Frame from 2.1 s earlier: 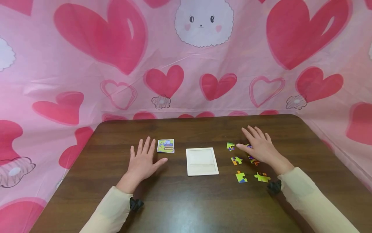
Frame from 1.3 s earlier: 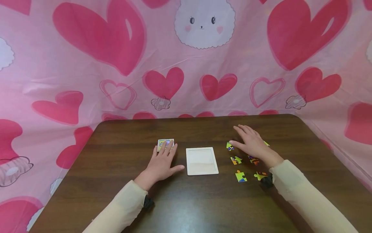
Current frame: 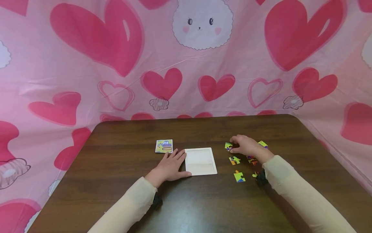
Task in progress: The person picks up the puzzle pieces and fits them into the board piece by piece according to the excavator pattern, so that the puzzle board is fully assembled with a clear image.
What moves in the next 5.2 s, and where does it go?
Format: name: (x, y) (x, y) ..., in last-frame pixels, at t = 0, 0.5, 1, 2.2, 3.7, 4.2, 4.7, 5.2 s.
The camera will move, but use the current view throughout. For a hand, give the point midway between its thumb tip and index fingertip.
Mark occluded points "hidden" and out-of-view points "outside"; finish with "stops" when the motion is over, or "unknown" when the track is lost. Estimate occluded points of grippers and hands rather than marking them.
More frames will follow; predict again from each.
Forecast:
green puzzle piece with dark circle: (228, 146) (228, 147) (229, 146) (218, 143) (190, 154) stops
right hand: (232, 148) (232, 149) (232, 148) (221, 145) (192, 155) stops

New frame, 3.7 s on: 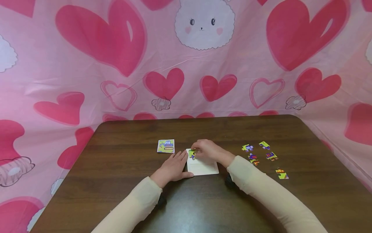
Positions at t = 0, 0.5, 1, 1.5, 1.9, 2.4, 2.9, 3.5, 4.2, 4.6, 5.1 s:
right hand: (193, 155) (192, 157) (192, 158) (193, 156) (196, 148) (208, 140) (223, 139) (240, 140) (249, 146) (250, 148) (251, 150)

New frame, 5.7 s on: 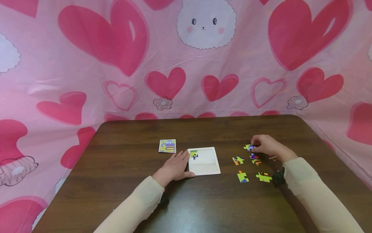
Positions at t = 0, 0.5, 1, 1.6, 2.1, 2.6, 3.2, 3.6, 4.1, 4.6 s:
green and blue puzzle piece: (249, 148) (245, 145) (235, 144) (221, 144) (209, 149) (201, 153) stops
right hand: (253, 149) (249, 147) (238, 146) (223, 146) (210, 151) (203, 156) stops

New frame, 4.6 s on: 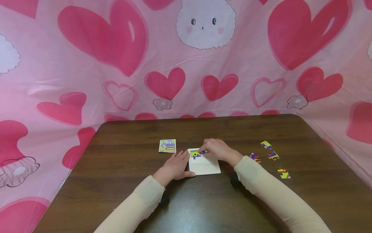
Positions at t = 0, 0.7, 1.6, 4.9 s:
right hand: (201, 157) (214, 145) (250, 134) (269, 143)

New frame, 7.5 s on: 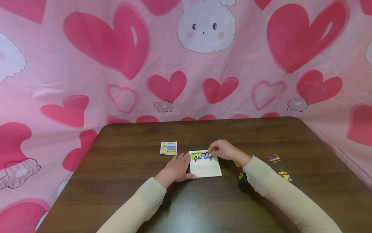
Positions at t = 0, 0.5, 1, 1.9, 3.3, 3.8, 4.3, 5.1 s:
green and orange puzzle piece: (237, 164) (237, 164) (237, 164) (237, 164) (239, 162) (239, 161) (232, 156) (209, 157)
right hand: (210, 155) (210, 156) (209, 157) (222, 153) (242, 165) (243, 163) (235, 159) (211, 160)

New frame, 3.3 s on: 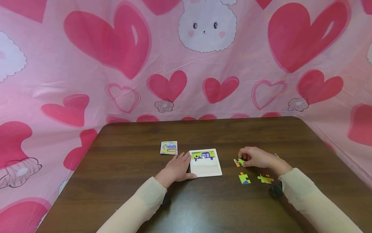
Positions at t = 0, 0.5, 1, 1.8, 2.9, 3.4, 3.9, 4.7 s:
green and orange puzzle piece: (239, 162) (240, 161) (233, 156) (209, 157) (197, 163) stops
right hand: (242, 164) (243, 163) (236, 159) (211, 160) (196, 168) (196, 167) (196, 167) (217, 153)

